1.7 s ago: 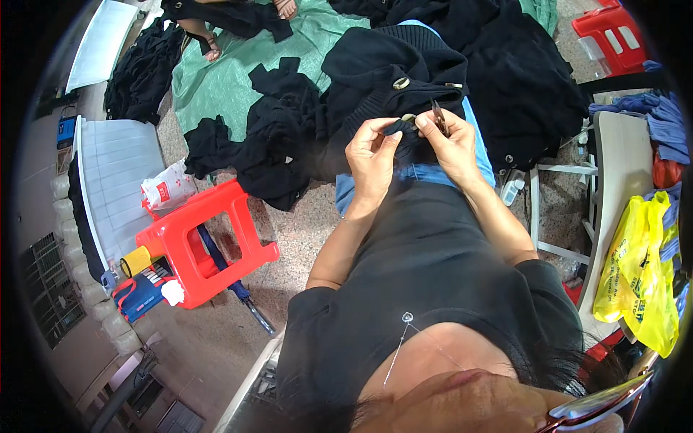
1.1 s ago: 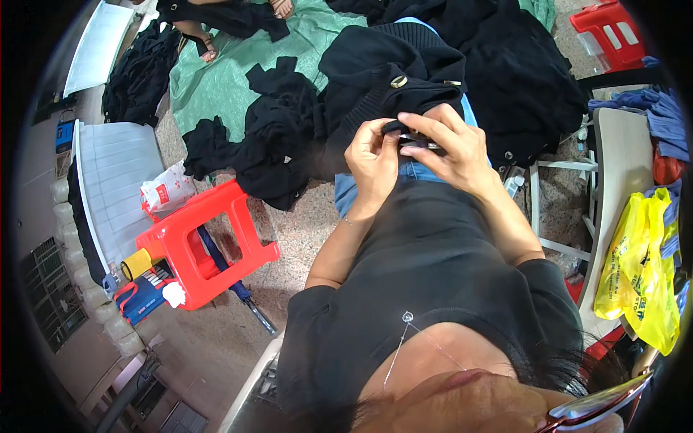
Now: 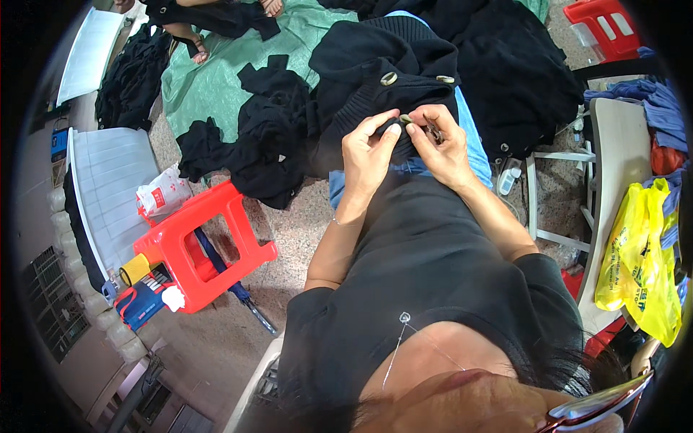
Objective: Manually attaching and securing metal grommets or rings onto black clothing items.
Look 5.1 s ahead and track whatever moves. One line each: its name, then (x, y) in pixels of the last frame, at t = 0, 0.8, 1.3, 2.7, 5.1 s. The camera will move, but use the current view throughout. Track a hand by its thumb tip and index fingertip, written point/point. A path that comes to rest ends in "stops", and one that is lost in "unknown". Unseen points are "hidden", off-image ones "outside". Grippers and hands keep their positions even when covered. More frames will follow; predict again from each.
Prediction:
black buttoned cardigan: (381, 80) (383, 94) (376, 103) (595, 17) hidden
small thread snips: (431, 132) (524, 85) (382, 73) hidden (618, 66)
left hand: (397, 127)/(396, 114) (471, 224)/(490, 215) (336, 140)/(328, 127) outside unknown
right hand: (411, 128)/(413, 114) (509, 74)/(503, 78) (374, 85)/(383, 62) (664, 186)/(664, 150) (597, 29)/(588, 9)

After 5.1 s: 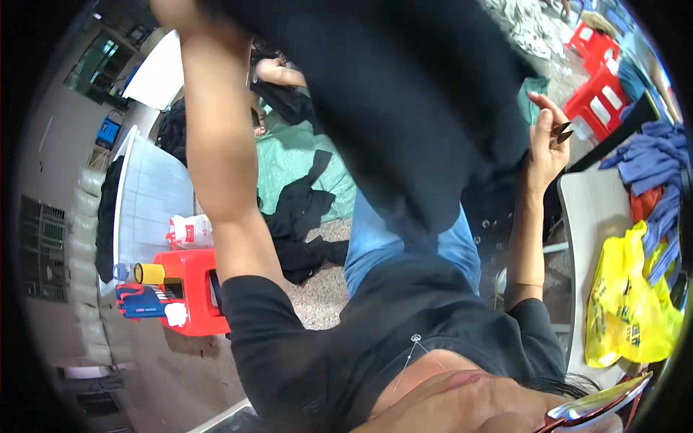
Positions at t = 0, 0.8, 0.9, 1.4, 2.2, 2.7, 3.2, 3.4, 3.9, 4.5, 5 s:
small thread snips: (560, 134) (473, 184) (476, 186) (418, 268) (416, 201) (427, 188) (410, 195) (407, 193) (408, 194) stops
right hand: (540, 111)/(535, 98) (460, 186)/(464, 181) (460, 185)/(467, 185) (407, 274)/(411, 264) (413, 199)/(399, 182) (405, 191)/(402, 188) (409, 196)/(412, 193) (408, 197)/(411, 194) (408, 196)/(413, 194) (408, 200)/(414, 195) (415, 192)/(416, 190)

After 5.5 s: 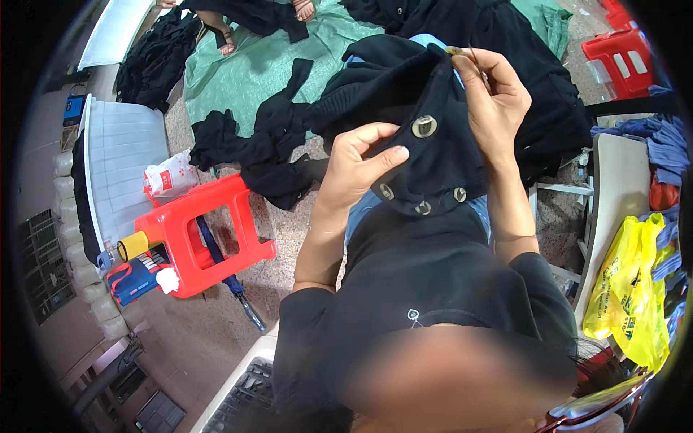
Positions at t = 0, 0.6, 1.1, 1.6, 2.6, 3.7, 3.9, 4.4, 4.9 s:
small thread snips: (481, 71) (421, 132) (436, 128) (415, 122) (428, 136) (430, 135) (429, 133) (418, 123) (428, 135)
left hand: (404, 146)/(404, 127) (386, 118)/(391, 113) (402, 129)/(404, 109) (393, 124)/(395, 117) stops
right hand: (455, 57)/(457, 50) (417, 130)/(418, 109) (414, 122)/(415, 114) (414, 124)/(420, 122) stops

